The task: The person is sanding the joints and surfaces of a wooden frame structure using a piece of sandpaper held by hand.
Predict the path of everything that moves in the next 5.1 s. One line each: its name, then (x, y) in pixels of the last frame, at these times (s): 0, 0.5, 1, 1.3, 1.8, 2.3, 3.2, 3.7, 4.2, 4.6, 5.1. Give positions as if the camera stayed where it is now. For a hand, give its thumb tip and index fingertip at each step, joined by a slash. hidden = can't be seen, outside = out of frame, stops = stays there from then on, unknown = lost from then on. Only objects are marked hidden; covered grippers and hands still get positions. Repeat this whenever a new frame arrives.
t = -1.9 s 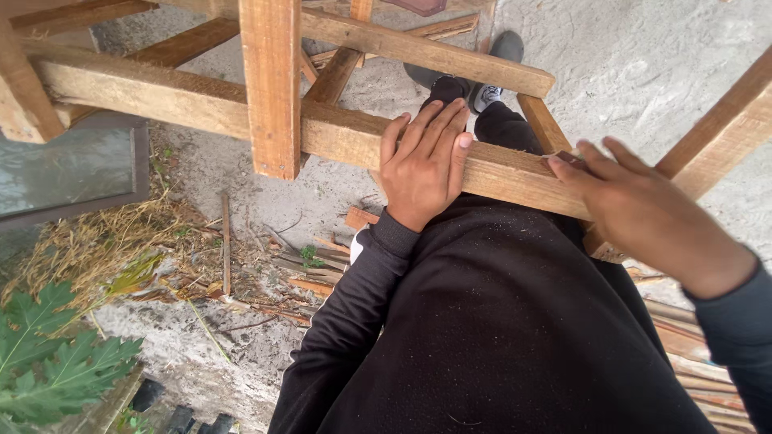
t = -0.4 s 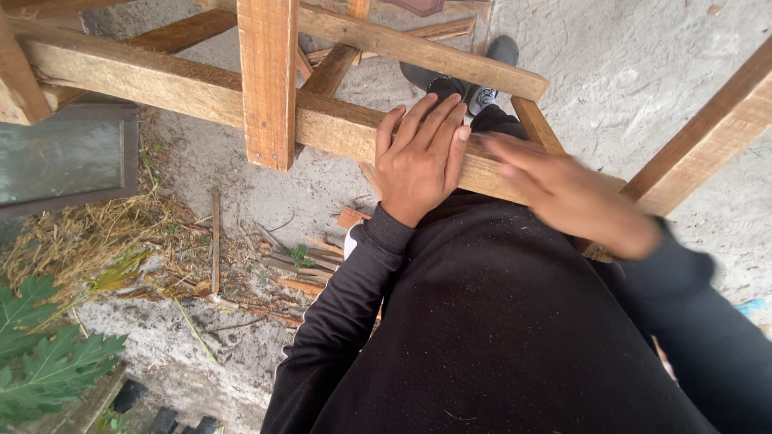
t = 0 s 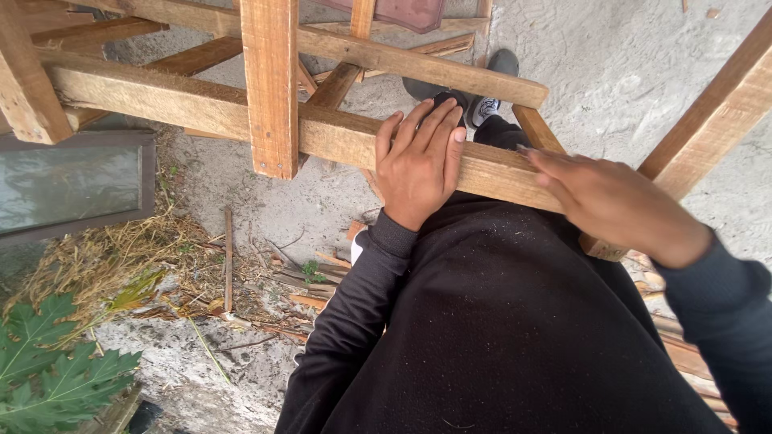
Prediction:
small folded piece of brown sandpaper: (526, 152) (503, 151) (496, 144) (539, 155) (514, 148) (484, 139) (473, 133) (476, 138) (451, 126) (435, 123) (457, 131)
left hand: (459, 130)/(454, 111) (461, 129)/(458, 110) (461, 124)/(458, 106) (461, 123)/(456, 105) (461, 123)/(458, 106) (456, 120)/(453, 104) (457, 119)/(452, 102) (451, 129)/(447, 103) (429, 140)/(421, 97) (449, 171)/(422, 92) (427, 146)/(423, 113)
right hand: (522, 181)/(512, 152) (518, 185)/(505, 151) (526, 178)/(503, 151) (542, 181)/(526, 153) (530, 177)/(520, 148) (503, 151)/(487, 136) (496, 153)/(486, 126) (496, 159)/(486, 136) (470, 145)/(457, 121) (456, 153)/(445, 119) (481, 164)/(473, 141)

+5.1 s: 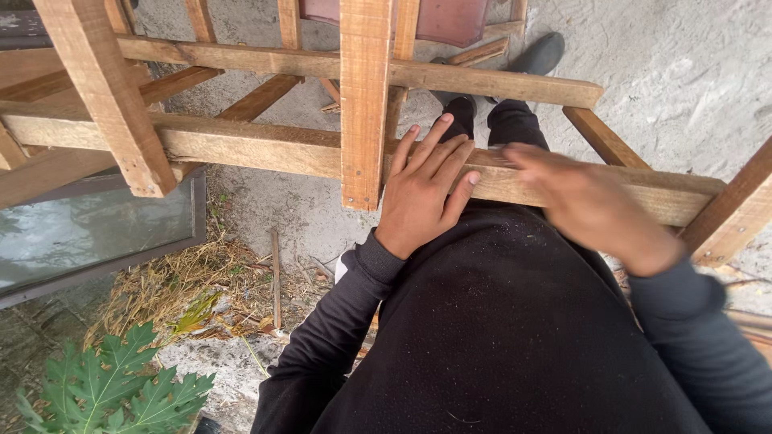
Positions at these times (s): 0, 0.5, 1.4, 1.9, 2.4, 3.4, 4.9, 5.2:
small folded piece of brown sandpaper: (503, 153) (607, 168) (565, 160) (546, 148) (655, 165) (627, 157) (620, 162) (621, 172)
left hand: (477, 173)/(469, 141) (522, 179)/(512, 149) (539, 168)/(521, 155) (546, 145)/(534, 122) (546, 132)/(535, 113) (543, 124)/(532, 110) stops
right hand: (531, 185)/(519, 160) (610, 182)/(598, 165) (586, 166)/(573, 151) (583, 174)/(567, 151) (696, 188)/(689, 175) (631, 191)/(613, 146) (661, 173)/(643, 163) (653, 173)/(620, 152)

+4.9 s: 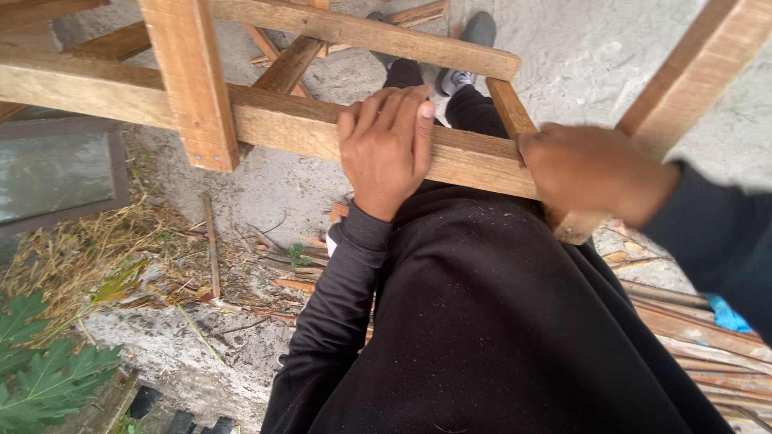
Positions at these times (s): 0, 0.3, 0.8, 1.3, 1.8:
left hand: (429, 101)/(424, 85) (429, 99)/(424, 89) (467, 126)/(459, 105) (493, 135)/(480, 113) (490, 132)/(481, 112)
right hand: (555, 164)/(544, 153) (546, 164)/(520, 141) (542, 160)/(523, 141) (484, 160)/(496, 125) (508, 164)/(509, 129)

